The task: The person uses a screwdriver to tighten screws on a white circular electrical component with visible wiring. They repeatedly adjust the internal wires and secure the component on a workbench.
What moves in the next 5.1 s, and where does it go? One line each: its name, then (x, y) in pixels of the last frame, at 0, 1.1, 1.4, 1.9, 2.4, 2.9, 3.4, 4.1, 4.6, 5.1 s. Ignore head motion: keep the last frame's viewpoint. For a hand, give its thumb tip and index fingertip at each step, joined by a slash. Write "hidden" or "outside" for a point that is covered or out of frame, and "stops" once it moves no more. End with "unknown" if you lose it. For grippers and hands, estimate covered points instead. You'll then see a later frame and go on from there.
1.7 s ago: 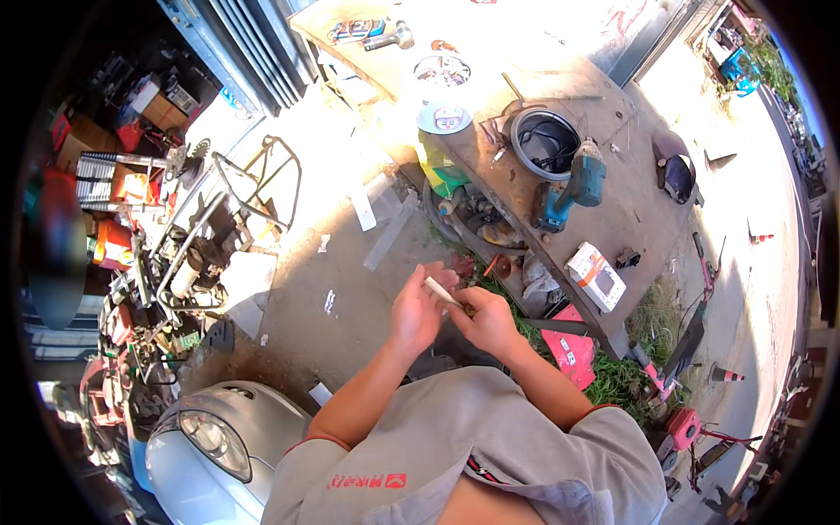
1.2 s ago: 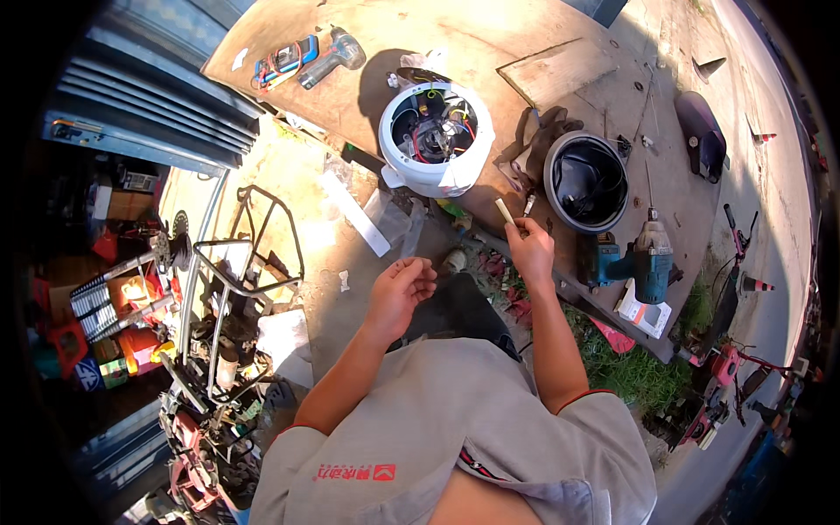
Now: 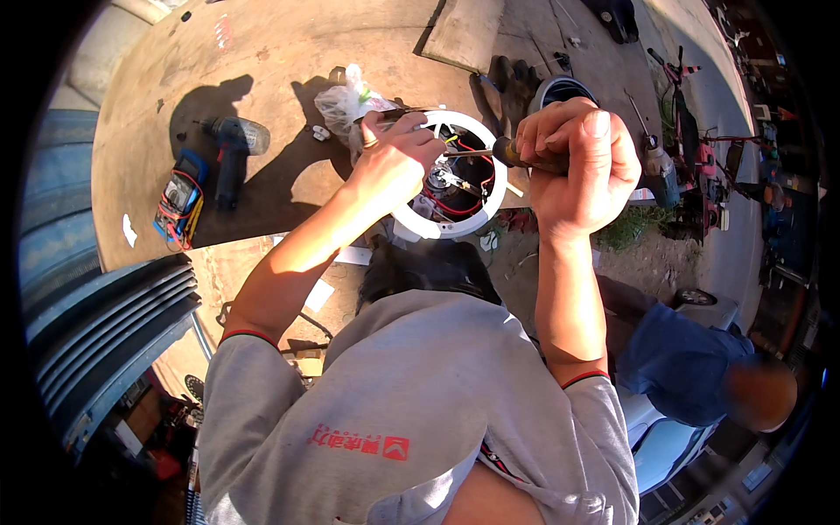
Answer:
white round cooker housing with wiring: (442, 175) (442, 176) (442, 174) (440, 173) (443, 176) (447, 190) (445, 214) (440, 217) (433, 222) (440, 213)
yellow and black handled screwdriver: (507, 152) (491, 132) (486, 129) (465, 149) hidden hidden hidden hidden hidden hidden
left hand: (426, 165)/(436, 150) (429, 158)/(435, 155) (427, 158)/(436, 157) (430, 156)/(440, 155) (427, 153)/(444, 149) (449, 155)/(450, 144) (435, 156)/(444, 146) (439, 144)/(440, 119) (434, 163)/(435, 142) (429, 155)/(427, 134)
right hand: (581, 112)/(564, 152) (456, 167)/(525, 128) (462, 141)/(506, 123) (475, 168)/(490, 127) (486, 162)/(476, 128) (462, 146)/(447, 109) (450, 165)/(448, 133) (452, 228)/(452, 134) (468, 175)/(470, 145) (455, 158)/(455, 131)

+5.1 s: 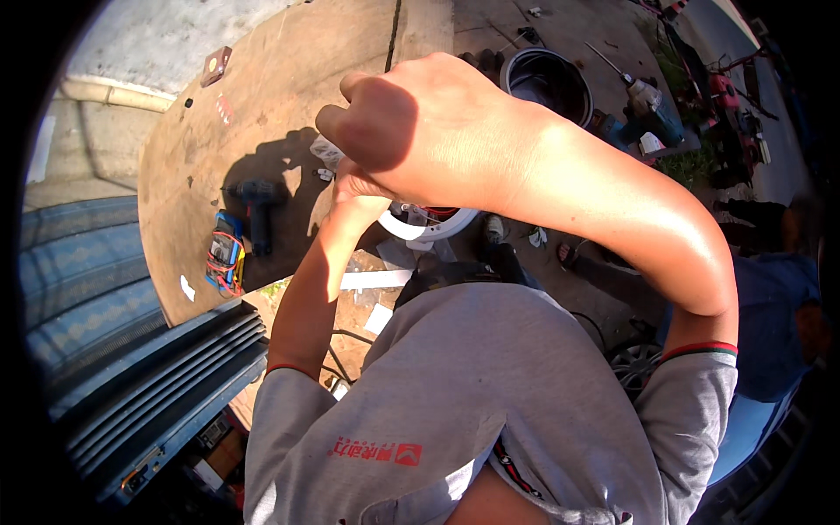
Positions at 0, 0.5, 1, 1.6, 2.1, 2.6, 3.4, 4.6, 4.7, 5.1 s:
white round cooker housing with wiring: (427, 217) (428, 212) (429, 203) (432, 182) stops
yellow and black handled screwdriver: hidden hidden hidden (458, 118) (525, 136) (558, 202) (567, 217) (619, 216) (619, 213) (604, 195)
small cream insulating sleeve: (509, 174) (509, 174) (509, 174) (509, 174) (509, 174) (509, 174) (509, 174) (515, 180) (515, 180) (542, 220)
left hand: (402, 168)/(394, 150) (415, 164)/(414, 140) (414, 168)/(414, 157) (412, 168)/(415, 160) (398, 186)/(398, 170) (405, 166)/(416, 163) (405, 151)/(408, 144) (505, 186)/(506, 175) (505, 185)/(505, 175) (527, 224)/(530, 216)
right hand: (378, 165)/(370, 143) (377, 162)/(364, 129) (423, 154)/(386, 127) (462, 125)/(443, 85) (572, 110)/(574, 95) (599, 201)/(594, 195) (603, 222)/(601, 216) (640, 223)/(636, 217) (641, 221)/(637, 215) (635, 197)/(627, 189)

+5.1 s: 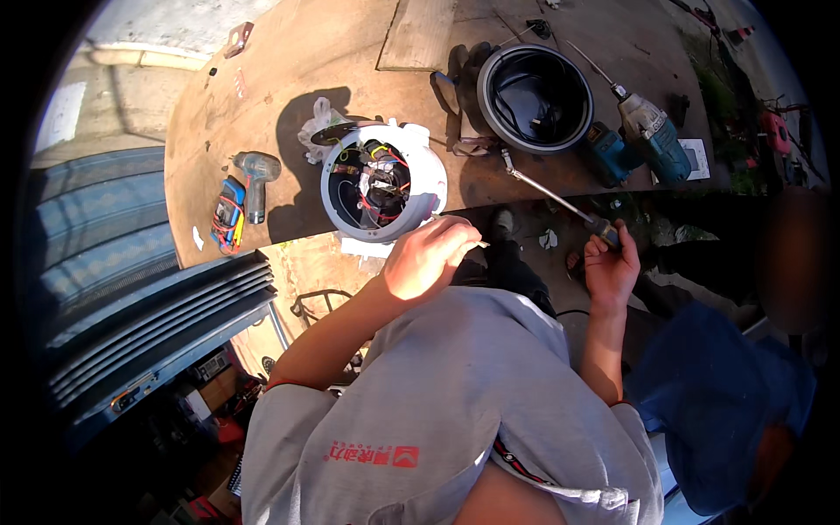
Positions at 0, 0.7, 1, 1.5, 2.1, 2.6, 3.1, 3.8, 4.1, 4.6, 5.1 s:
yellow and black handled screwdriver: (589, 220) (503, 259) (482, 283) (464, 280) (460, 272) (462, 276) (457, 275) (404, 275) (377, 258) (355, 230) (339, 211)
small cream insulating sleeve: (479, 244) (353, 177) (367, 175) (361, 175) (365, 174) (357, 172) (358, 173) (377, 171) (385, 171) hidden hidden
left hand: (468, 243)/(471, 236) (347, 173)/(345, 169) (358, 177)/(361, 171) (350, 176)/(353, 169) (355, 176)/(356, 168) (349, 169)/(358, 164) (349, 175)/(361, 165) (371, 173)/(383, 170) (378, 171)/(386, 169) (371, 165)/(378, 163) (379, 164)/(387, 160)
right hand: (625, 231)/(619, 219) (547, 283)/(549, 270) (520, 315)/(531, 306) (503, 317)/(517, 310) (496, 308)/(515, 303) (499, 314)/(517, 307) (494, 310)/(513, 305) (411, 325)/(444, 339) (383, 307)/(400, 314) (364, 262)/(370, 259) (354, 238)/(350, 226)

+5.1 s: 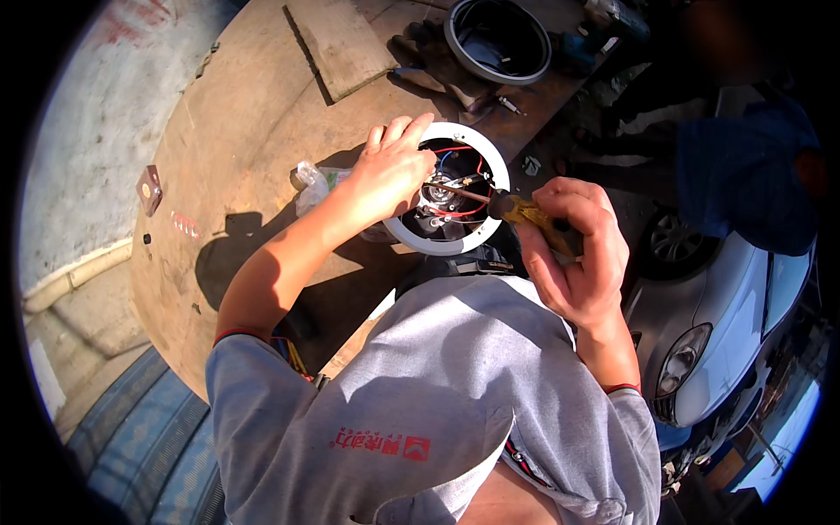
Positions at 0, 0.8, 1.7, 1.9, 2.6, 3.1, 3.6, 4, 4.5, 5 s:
white round cooker housing with wiring: (445, 188) (438, 190) (439, 197) (432, 217) (431, 218) (430, 214) (430, 221) (419, 225) (430, 229) (423, 232)
yellow and black handled screwdriver: (499, 205) (460, 188) (443, 169) (438, 183) hidden hidden hidden hidden hidden hidden
left hand: (417, 176)/(421, 169) (423, 180)/(435, 169) (417, 175)/(420, 174) (418, 173)/(427, 164) (427, 177)/(440, 153) (423, 159)/(436, 135) (403, 165)/(419, 144) (426, 169)/(432, 149) stops
right hand: (523, 223)/(546, 199) (456, 202)/(455, 183) (463, 173)/(460, 138) (450, 180)/(462, 153) (430, 197)/(446, 157) (420, 213)/(431, 169) (446, 197)/(448, 154) (435, 218)/(429, 191) (456, 189)/(433, 168) (436, 216)/(430, 191)

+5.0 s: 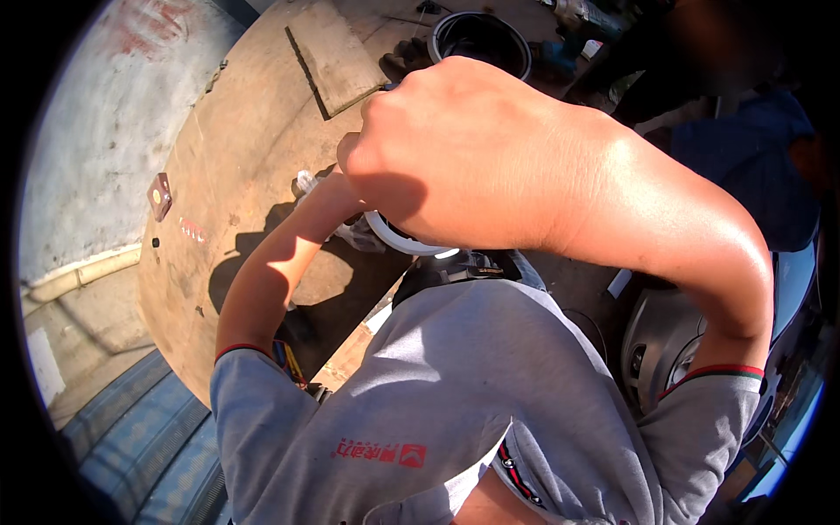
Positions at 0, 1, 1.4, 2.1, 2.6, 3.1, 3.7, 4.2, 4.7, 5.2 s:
right hand: (392, 200)/(391, 182) (412, 180)/(412, 152) (428, 177)/(419, 150) (407, 180)/(399, 159) (401, 178)/(410, 160) (423, 176)/(407, 158) (390, 212)/(372, 181) (396, 192)/(354, 183) (407, 174)/(402, 162) (392, 194)/(392, 178)

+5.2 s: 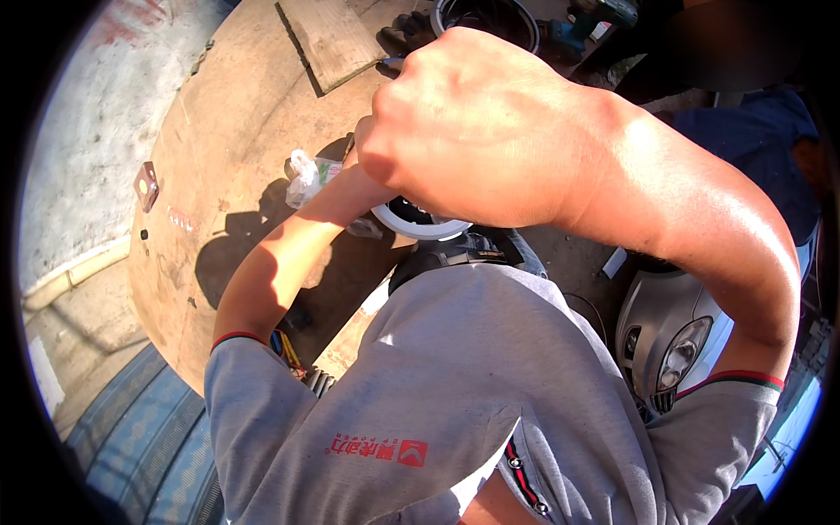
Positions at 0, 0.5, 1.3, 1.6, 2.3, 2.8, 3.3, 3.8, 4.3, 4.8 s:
white round cooker housing with wiring: (420, 219) (425, 173) (428, 172) (422, 173) (423, 172) (422, 173) (415, 178) (394, 190) (381, 219) (393, 202)
yellow and black handled screwdriver: hidden (470, 116) (597, 102) (591, 97) (583, 99) (574, 94) (484, 88) (441, 131) (554, 152) (528, 165)
left hand: (431, 161)/(425, 143) (406, 179)/(406, 152) (401, 169)/(370, 159) (403, 145)/(365, 135) (397, 145)/(388, 131) (396, 143)/(383, 140) (399, 223)/(360, 235) (353, 225)/(320, 195) (332, 217)/(319, 180) (430, 208)/(378, 178)
right hand: (406, 176)/(405, 157) (515, 104)/(512, 61) (621, 76)/(622, 70) (612, 73)/(614, 61) (597, 77)/(600, 61) (589, 73)/(590, 59) (476, 109)/(466, 83) (443, 160)/(445, 133) (575, 118)/(567, 115) (556, 140)/(547, 145)

